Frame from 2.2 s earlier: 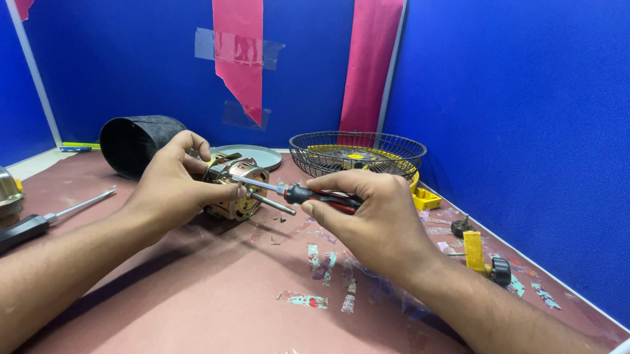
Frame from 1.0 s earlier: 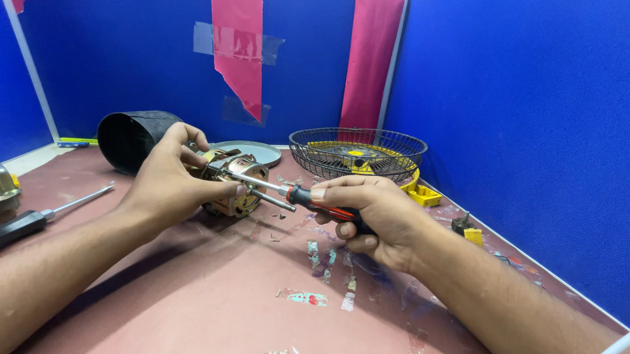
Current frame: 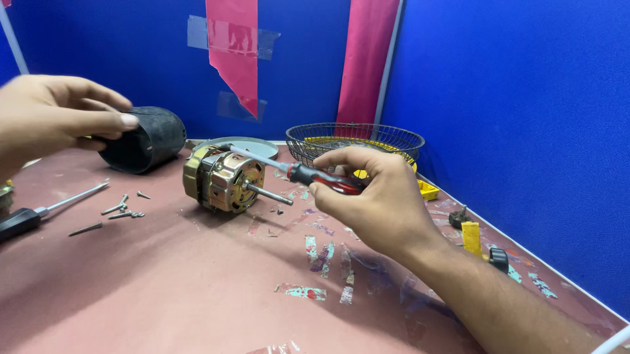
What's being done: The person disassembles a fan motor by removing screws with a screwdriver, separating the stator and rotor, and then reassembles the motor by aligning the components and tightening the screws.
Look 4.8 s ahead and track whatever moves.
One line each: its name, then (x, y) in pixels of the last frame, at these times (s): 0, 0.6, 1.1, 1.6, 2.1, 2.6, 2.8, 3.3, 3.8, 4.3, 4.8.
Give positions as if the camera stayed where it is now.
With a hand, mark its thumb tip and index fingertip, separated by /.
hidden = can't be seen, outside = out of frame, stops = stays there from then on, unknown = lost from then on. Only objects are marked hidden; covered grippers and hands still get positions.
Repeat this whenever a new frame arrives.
red and black screwdriver: (300, 173) (320, 141) (288, 162) (280, 169) (278, 170) (298, 161) (294, 162) (291, 162) (280, 170) (289, 165) (294, 161)
long metal screw: (120, 215) (120, 215) (116, 214) (172, 199) (249, 179) (261, 181) (258, 183) (251, 189) (243, 195) (250, 187) (257, 179)
left hand: (127, 123)/(123, 111) (103, 209)/(111, 193) (115, 216)/(115, 201) (168, 164)/(160, 141) (241, 201)/(234, 186) (231, 171)/(214, 132) (232, 189)/(215, 147) (230, 191)/(215, 140) (228, 191)/(214, 142) (222, 188)/(204, 142) (219, 186)/(200, 141)
right hand: (315, 188)/(317, 168) (310, 139)/(309, 156) (275, 170)/(285, 183) (257, 182)/(263, 193) (257, 188)/(254, 196) (272, 184)/(278, 184) (268, 189)/(273, 188) (265, 189)/(271, 189) (255, 196)/(255, 198) (266, 189)/(265, 190) (269, 183)/(273, 182)

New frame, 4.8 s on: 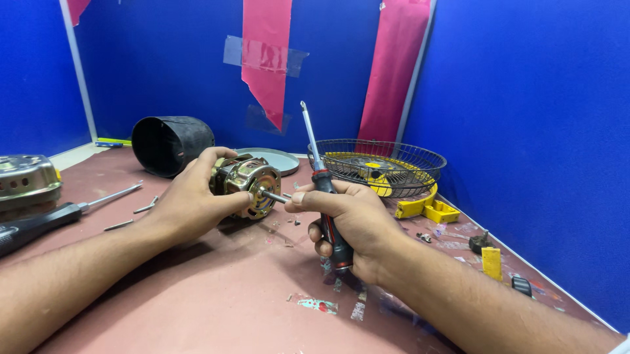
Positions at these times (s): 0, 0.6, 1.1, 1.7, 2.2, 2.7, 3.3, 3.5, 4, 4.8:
red and black screwdriver: (322, 180) (320, 184) (322, 176) (291, 194) (306, 180) (334, 167) (339, 166) (319, 173) (321, 178) (316, 178)
brass-colored fan motor with shaft: (247, 187) (250, 187) (224, 197) (242, 215) (252, 222) (253, 228) (253, 228) (253, 228) (253, 228) (252, 219)
long metal screw: (286, 196) (287, 205) (288, 190) (282, 196) (277, 202) (322, 304) (294, 218) (283, 187) (286, 193) (273, 212)
left hand: (246, 199)/(231, 154) (268, 181)/(228, 153) (242, 217)/(207, 166) (265, 246)/(220, 178) (257, 230)/(233, 190) (262, 246)/(252, 215) (294, 248)/(302, 224) (276, 200)/(277, 183) (276, 201)/(277, 185) (226, 223)/(231, 166)
right hand: (296, 200)/(300, 199) (296, 205)/(300, 205) (294, 198)/(298, 194) (276, 219)/(278, 212) (286, 208)/(289, 204) (308, 195)/(318, 190) (309, 188)/(313, 186) (300, 193)/(294, 191) (300, 190)/(300, 188) (283, 210)/(299, 204)

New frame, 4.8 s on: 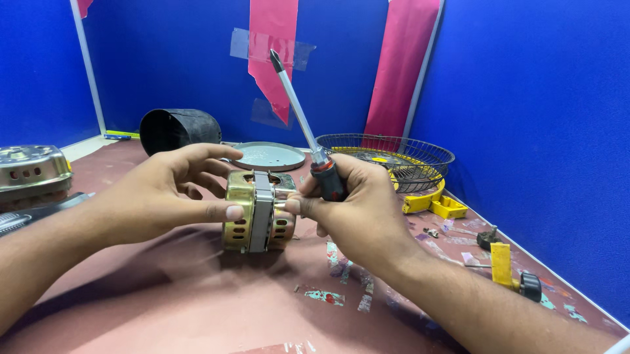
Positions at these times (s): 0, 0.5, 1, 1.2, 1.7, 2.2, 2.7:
red and black screwdriver: (324, 170) (325, 172) (320, 180) (322, 179) (327, 176) (311, 187) (303, 195)
long metal screw: (281, 204) (281, 202) (282, 194) stops
left hand: (233, 215)/(238, 159) (231, 215)/(242, 172) stops
right hand: (290, 202)/(306, 197) (289, 201)/(304, 199) (291, 199)/(309, 214) (290, 198)/(302, 211) (297, 198)/(311, 206) (285, 209)/(290, 215) (280, 219)/(284, 210)

